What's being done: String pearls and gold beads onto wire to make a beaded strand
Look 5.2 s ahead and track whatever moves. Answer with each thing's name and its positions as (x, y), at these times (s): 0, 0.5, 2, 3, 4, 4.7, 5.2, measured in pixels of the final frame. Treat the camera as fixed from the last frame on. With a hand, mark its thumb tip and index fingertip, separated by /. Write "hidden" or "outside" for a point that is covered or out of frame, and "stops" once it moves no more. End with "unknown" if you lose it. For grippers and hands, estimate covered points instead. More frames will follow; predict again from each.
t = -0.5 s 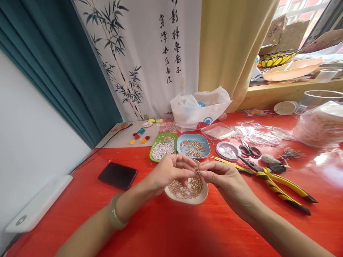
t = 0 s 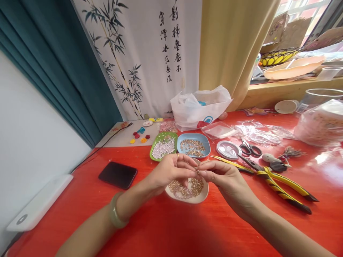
pink and gold beaded strand: (185, 182) (183, 185) (180, 194) (183, 184) (186, 185) stops
left hand: (197, 175)/(195, 168) (195, 174)/(195, 167) (196, 173)/(194, 165) (199, 173)/(194, 169) (199, 171)/(194, 167) (196, 174)/(189, 170) (196, 176)/(190, 173)
right hand: (201, 173)/(201, 171) (200, 172)/(200, 171) (202, 173)/(203, 174) (201, 171)/(200, 170) (202, 169)/(204, 170) (194, 179)/(188, 178) (193, 184)/(195, 186)

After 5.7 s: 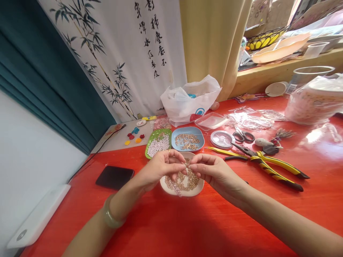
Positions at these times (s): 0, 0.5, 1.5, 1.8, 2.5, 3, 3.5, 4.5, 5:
left hand: (187, 167)/(184, 164) (188, 168)/(183, 163) (188, 169)/(182, 163) (188, 172)/(186, 169) (188, 169)/(188, 169) (189, 170)/(188, 170) (188, 167)/(187, 168) (188, 168)/(184, 165) (189, 168)/(184, 165)
right hand: (190, 166)/(192, 167) (190, 168)/(193, 167) (191, 167)/(194, 165) (191, 166)/(194, 163) (193, 168)/(191, 167) (194, 168)/(188, 169) (196, 168)/(188, 171) (189, 172)/(186, 174) (189, 172)/(187, 174)

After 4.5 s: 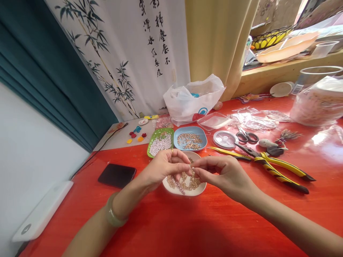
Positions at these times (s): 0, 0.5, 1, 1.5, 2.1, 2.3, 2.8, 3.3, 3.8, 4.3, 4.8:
pink and gold beaded strand: (179, 185) (178, 185) (179, 185) (180, 184) (180, 181) (179, 181) (179, 182) (179, 182) (179, 182) (181, 181) (185, 178)

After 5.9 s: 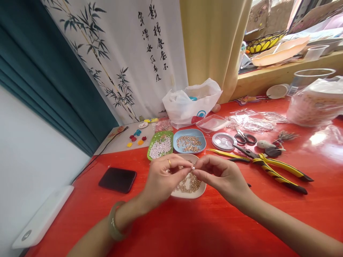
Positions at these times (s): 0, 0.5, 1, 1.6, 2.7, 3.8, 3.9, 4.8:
pink and gold beaded strand: (188, 176) (187, 177) (187, 176) (187, 176) (179, 183) (182, 180) (182, 180) (177, 183)
left hand: (190, 169)/(194, 167) (189, 167)/(193, 166) (188, 168)/(194, 166) (188, 168)/(195, 166) (191, 169)/(195, 167) (186, 166)/(191, 169) (188, 166)/(190, 169) (187, 164)/(189, 162)

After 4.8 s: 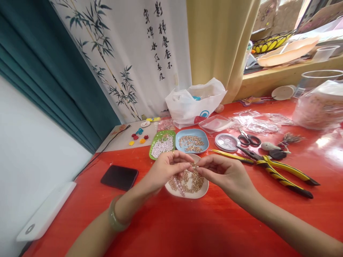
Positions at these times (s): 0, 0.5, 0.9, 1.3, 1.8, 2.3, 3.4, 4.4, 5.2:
pink and gold beaded strand: (181, 183) (181, 184) (181, 184) (181, 184) (182, 184) (182, 182) (191, 188) (192, 185) (193, 179)
left hand: (191, 164)/(192, 162) (192, 167)/(191, 163) (193, 167)/(191, 163) (192, 167)/(191, 164) (192, 167)/(190, 164) (194, 168)/(191, 165) (202, 172)/(200, 171) (198, 172)/(203, 167) (197, 171)/(203, 166)
right hand: (197, 170)/(198, 170) (195, 172)/(195, 173) (195, 172)/(195, 172) (194, 171)/(196, 172) (195, 173)/(196, 174) (198, 169)/(197, 171) (202, 173)/(197, 173) (201, 168)/(202, 177) (200, 169)/(200, 175)

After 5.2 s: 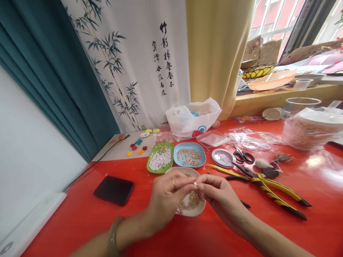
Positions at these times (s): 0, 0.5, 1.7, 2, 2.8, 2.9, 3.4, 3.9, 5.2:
pink and gold beaded strand: (190, 194) (187, 189) (190, 188) (189, 188) (179, 192) (179, 192) (177, 191) (171, 184) (175, 184)
small black-handled pliers: (229, 180) (229, 180) (229, 180) (229, 180) (229, 180) (232, 187) (237, 180) hidden hidden
left hand: (194, 187)/(199, 181) (190, 180)/(196, 177) (192, 186)/(197, 178) (190, 183)/(196, 175) (188, 176)/(190, 177) (188, 176)/(190, 177) (187, 174)/(190, 173) (180, 167)/(183, 164) (182, 171)/(188, 165)
right hand: (196, 184)/(196, 190) (194, 183)/(190, 181) (194, 181)/(193, 189) (195, 180)/(190, 184) (226, 197)/(228, 178) (227, 194)/(229, 180) (242, 183)/(236, 175) (213, 177)/(205, 174) (198, 187)/(208, 206)

